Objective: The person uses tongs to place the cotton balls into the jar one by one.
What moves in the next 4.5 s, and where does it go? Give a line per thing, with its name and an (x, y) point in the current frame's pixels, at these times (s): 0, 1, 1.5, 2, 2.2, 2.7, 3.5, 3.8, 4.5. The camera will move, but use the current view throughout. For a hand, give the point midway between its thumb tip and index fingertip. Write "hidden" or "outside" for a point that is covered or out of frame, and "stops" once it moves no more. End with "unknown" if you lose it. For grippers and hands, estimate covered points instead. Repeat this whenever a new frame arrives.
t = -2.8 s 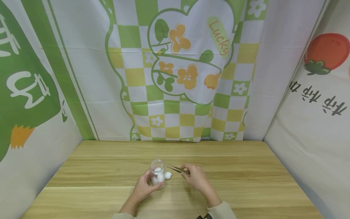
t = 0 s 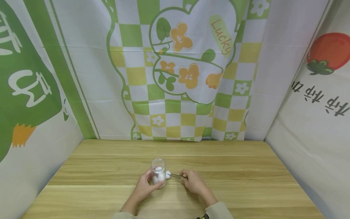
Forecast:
metal tongs: (179, 176) (183, 169) (183, 167) (184, 163) (183, 163) (180, 163) (175, 168) (174, 168) (172, 170)
white cotton ball: (168, 175) (170, 166) (171, 163) (170, 159) (169, 158) (166, 158) (160, 163) (159, 164) hidden
right hand: (175, 177) (179, 170) (179, 168) (180, 164) (180, 164) (176, 165) (171, 168) (170, 169) (170, 171)

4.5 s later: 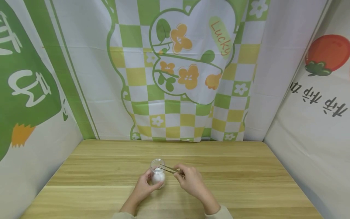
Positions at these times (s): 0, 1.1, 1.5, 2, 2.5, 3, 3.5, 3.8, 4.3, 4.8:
metal tongs: (172, 170) (181, 166) (188, 168) (191, 167) (191, 168) (195, 172) (196, 178) (195, 180) stops
right hand: (169, 171) (177, 167) (182, 167) (188, 166) (189, 167) (189, 169) (189, 170) (188, 171) (187, 175) (187, 178)

